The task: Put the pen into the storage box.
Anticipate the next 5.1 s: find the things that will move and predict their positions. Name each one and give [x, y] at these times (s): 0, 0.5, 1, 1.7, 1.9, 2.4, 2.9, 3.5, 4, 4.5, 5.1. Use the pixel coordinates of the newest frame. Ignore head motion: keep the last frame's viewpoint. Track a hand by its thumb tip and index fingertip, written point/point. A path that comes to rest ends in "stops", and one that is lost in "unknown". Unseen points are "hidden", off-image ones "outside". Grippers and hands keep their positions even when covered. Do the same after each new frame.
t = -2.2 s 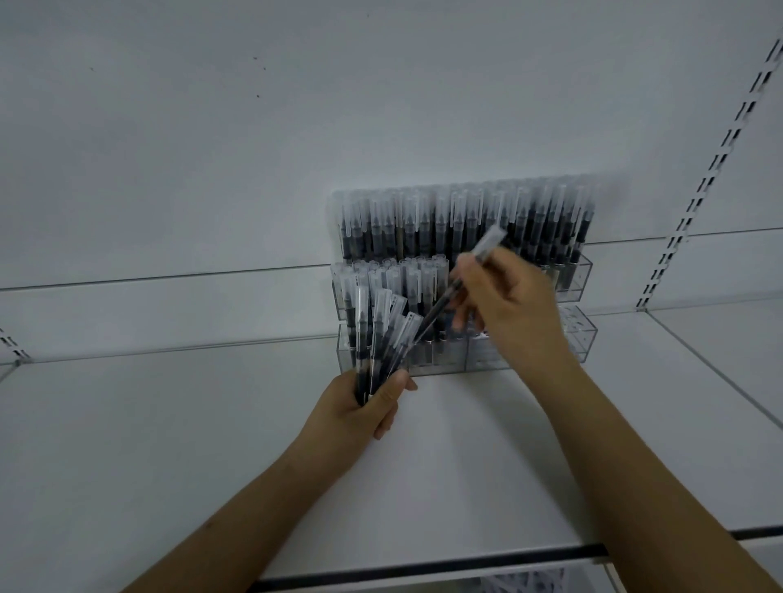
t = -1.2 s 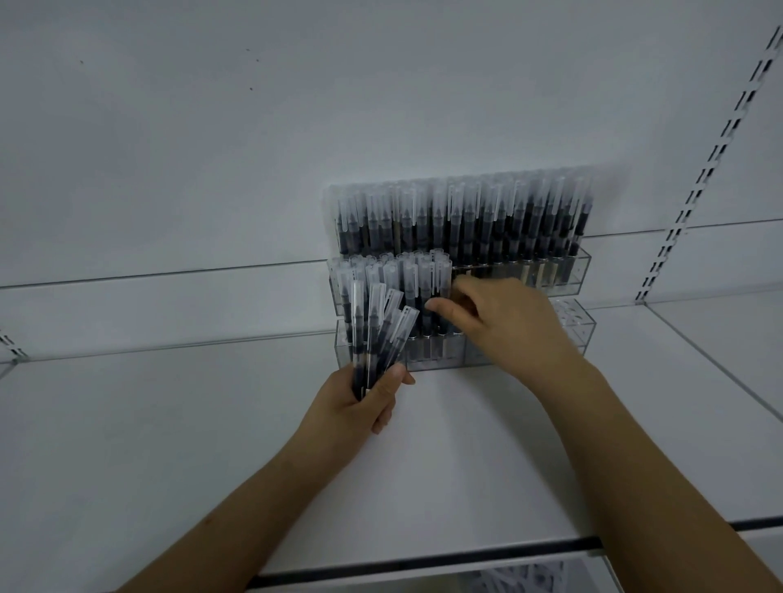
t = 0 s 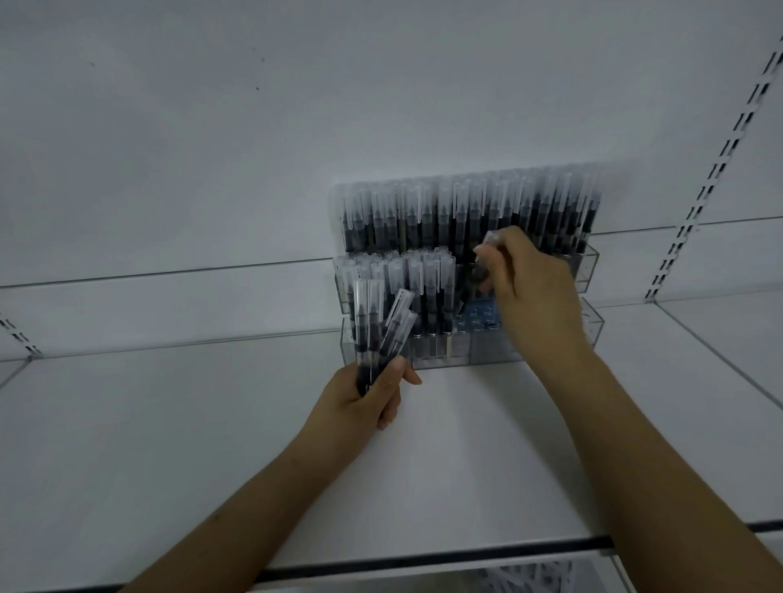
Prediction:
bunch of black pens with clear caps: [377, 335] [379, 339] [375, 340] [375, 339] [375, 339] [376, 341] [371, 339] [371, 340] [372, 341] [382, 348] [387, 351]
black pen with clear cap: [473, 279] [459, 284] [463, 288] [463, 288] [463, 288] hidden hidden hidden hidden hidden hidden
black pen with clear cap: hidden hidden [399, 347] [495, 277] [482, 283] hidden hidden hidden hidden hidden hidden
black pen with clear cap: hidden hidden hidden hidden hidden hidden [423, 313] [477, 286] hidden hidden hidden
black pen with clear cap: hidden hidden hidden hidden hidden hidden hidden hidden hidden [461, 279] [480, 283]
left hand: [398, 355]/[415, 386] [402, 360]/[417, 388] [401, 359]/[416, 388] [399, 358]/[415, 391] [399, 359]/[416, 393] [401, 361]/[417, 396] [400, 361]/[415, 389] [398, 360]/[414, 392] [400, 362]/[416, 394] [406, 367]/[421, 403] [410, 369]/[420, 408]
right hand: [482, 243]/[484, 252] [451, 254]/[474, 271] [408, 302]/[426, 325] [535, 220]/[522, 236] [496, 232]/[491, 247] [463, 248]/[487, 290] [447, 263]/[437, 282] [476, 254]/[479, 276] [455, 264]/[455, 301] [484, 247]/[476, 250] [477, 266]/[489, 276]

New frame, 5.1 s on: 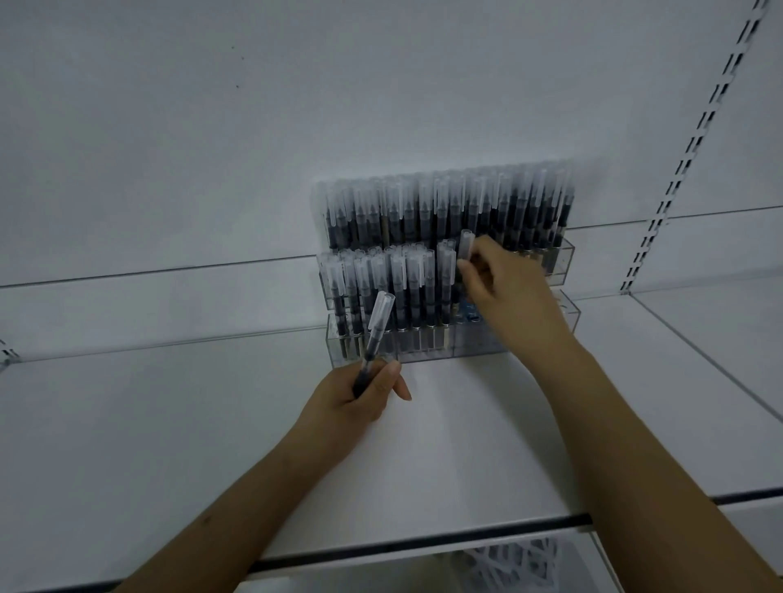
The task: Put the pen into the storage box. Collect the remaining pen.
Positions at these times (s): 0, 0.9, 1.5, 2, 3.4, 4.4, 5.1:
black pen with clear cap: hidden [376, 343] [481, 259] [459, 290] hidden hidden hidden
left hand: [394, 361]/[405, 399] [399, 367]/[405, 395] [439, 423]/[448, 382] [436, 423]/[446, 383] outside outside outside
right hand: [458, 260]/[470, 269] [366, 333]/[373, 338] [483, 236]/[490, 259] [454, 278]/[467, 289] outside outside outside

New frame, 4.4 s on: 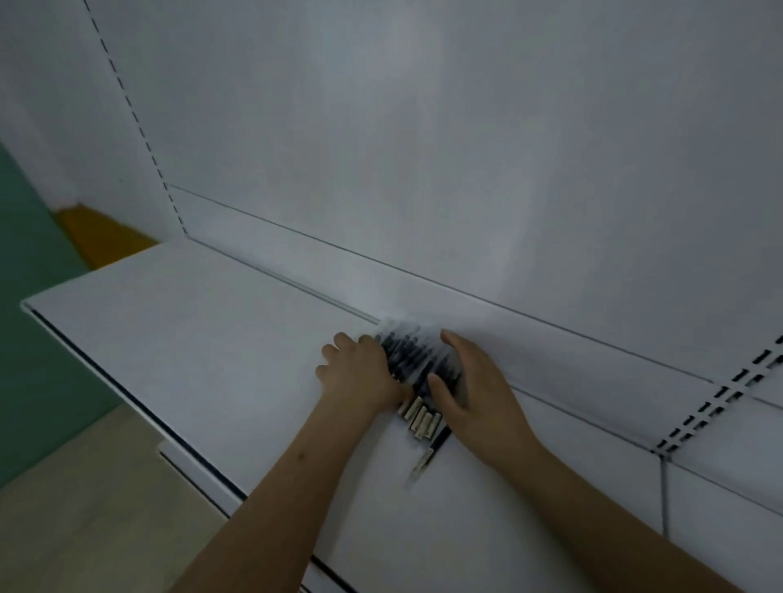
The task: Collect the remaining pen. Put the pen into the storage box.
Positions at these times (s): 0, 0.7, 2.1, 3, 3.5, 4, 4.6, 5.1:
bunch of black pens with clear caps: [399, 351] [365, 324] hidden hidden hidden hidden hidden hidden
left hand: [410, 389]/[366, 354] [373, 359]/[358, 353] unknown

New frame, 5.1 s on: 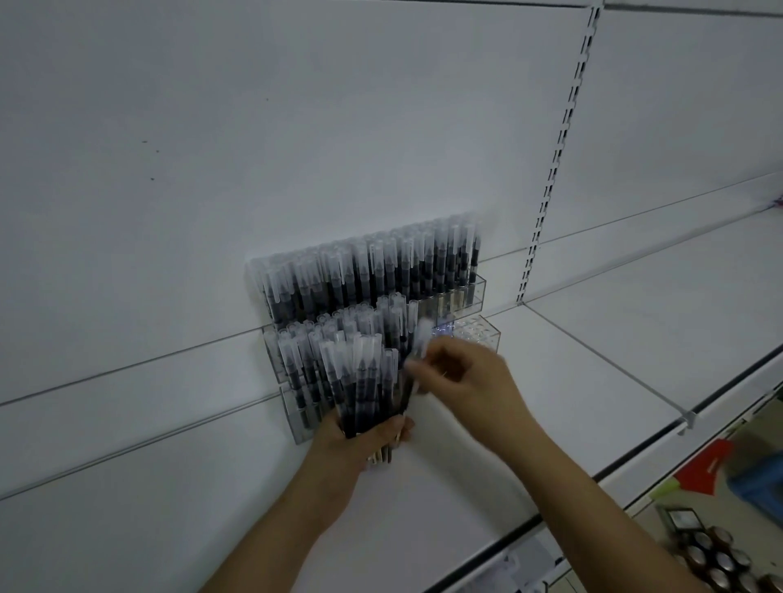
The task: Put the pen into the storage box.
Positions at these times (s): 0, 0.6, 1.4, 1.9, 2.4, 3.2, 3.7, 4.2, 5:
bunch of black pens with clear caps: [361, 391] [360, 392] [385, 390] [374, 383] [371, 382] [376, 385] stops
black pen with clear cap: [411, 373] [421, 315] [417, 327] [417, 327] hidden hidden hidden hidden hidden
black pen with clear cap: hidden hidden [410, 402] [462, 315] [421, 323] hidden hidden hidden hidden
black pen with clear cap: hidden hidden hidden hidden hidden [407, 382] [467, 319] [431, 337] [445, 336]
left hand: [399, 418]/[401, 404] [394, 421]/[397, 413] [415, 418]/[417, 414] [406, 409]/[404, 401] [405, 410]/[403, 403] [406, 408]/[405, 410] [402, 411]/[402, 401] [402, 412]/[402, 401] [409, 414]/[408, 415]
right hand: [410, 363]/[418, 373] [421, 304]/[423, 310] [415, 382]/[411, 390] [471, 297]/[474, 309] [419, 318]/[426, 322] [399, 372]/[410, 377] [468, 303]/[459, 314] [418, 329]/[436, 340] [406, 367]/[411, 373]

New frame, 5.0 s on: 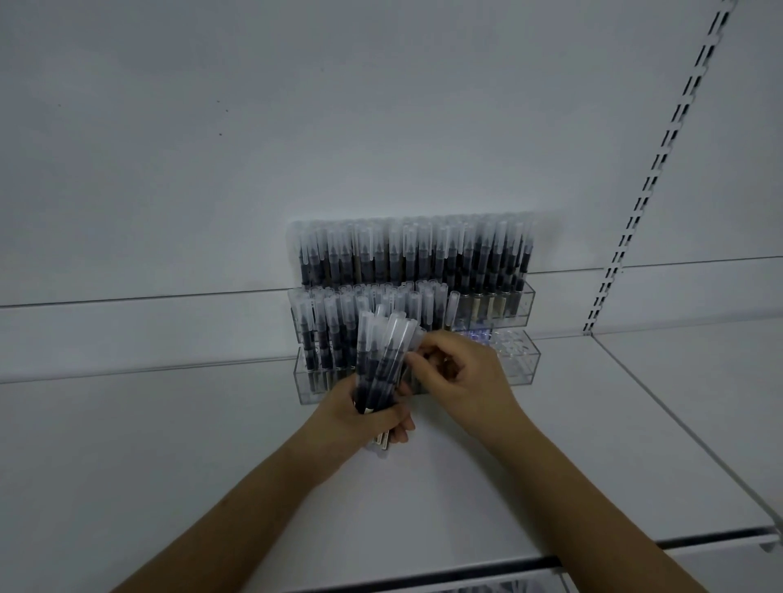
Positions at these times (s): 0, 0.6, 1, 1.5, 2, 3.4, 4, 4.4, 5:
black pen with clear cap: [405, 368] [491, 302] [453, 314] [455, 317] hidden hidden hidden hidden hidden
black pen with clear cap: hidden hidden hidden hidden [506, 319] [454, 326] hidden hidden hidden
black pen with clear cap: hidden hidden hidden hidden hidden hidden [450, 336] [469, 323] [456, 331]
right hand: [409, 354]/[414, 363] [508, 289]/[495, 297] [467, 301]/[465, 303] [421, 343]/[420, 355] [530, 298]/[516, 310] [463, 319]/[471, 338] [454, 320]/[449, 335] [473, 315]/[476, 335] [465, 320]/[474, 344]

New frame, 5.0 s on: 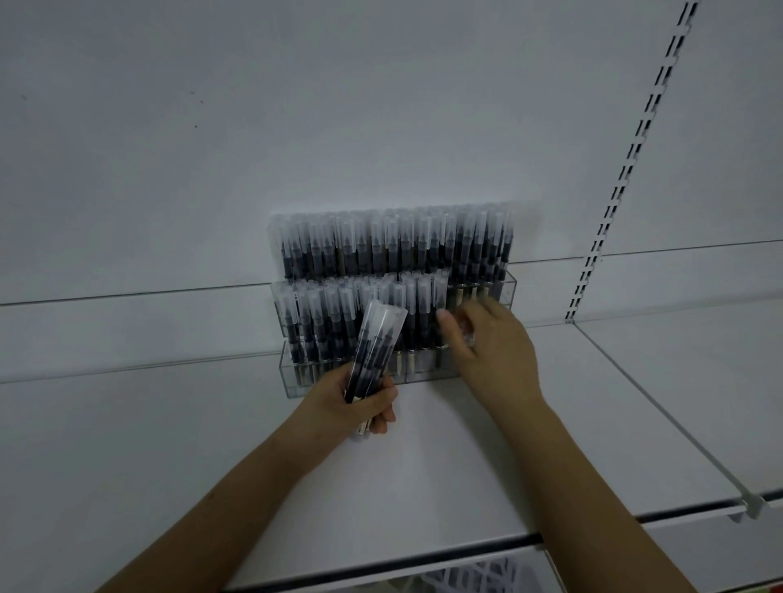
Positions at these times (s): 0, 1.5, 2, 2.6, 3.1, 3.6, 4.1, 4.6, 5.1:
bunch of black pens with clear caps: [372, 361] [402, 355] stops
black pen with clear cap: hidden hidden hidden [515, 289] [455, 301] [455, 309] hidden hidden hidden
black pen with clear cap: hidden hidden hidden hidden hidden hidden hidden [424, 354] [487, 297]
left hand: [392, 390]/[390, 392] [429, 380]/[425, 388] [430, 376]/[430, 384] [433, 384]/[435, 388] [432, 383]/[433, 387] [432, 381]/[431, 385] [438, 382]/[434, 395] [437, 385]/[439, 392] [427, 379]/[440, 385]
right hand: [448, 309]/[458, 333] [451, 268]/[458, 276] [452, 309]/[458, 325] [523, 276]/[521, 288] [453, 292]/[465, 303] [453, 307]/[465, 317] [421, 345]/[422, 337] [422, 352]/[424, 343] [496, 282]/[492, 283]

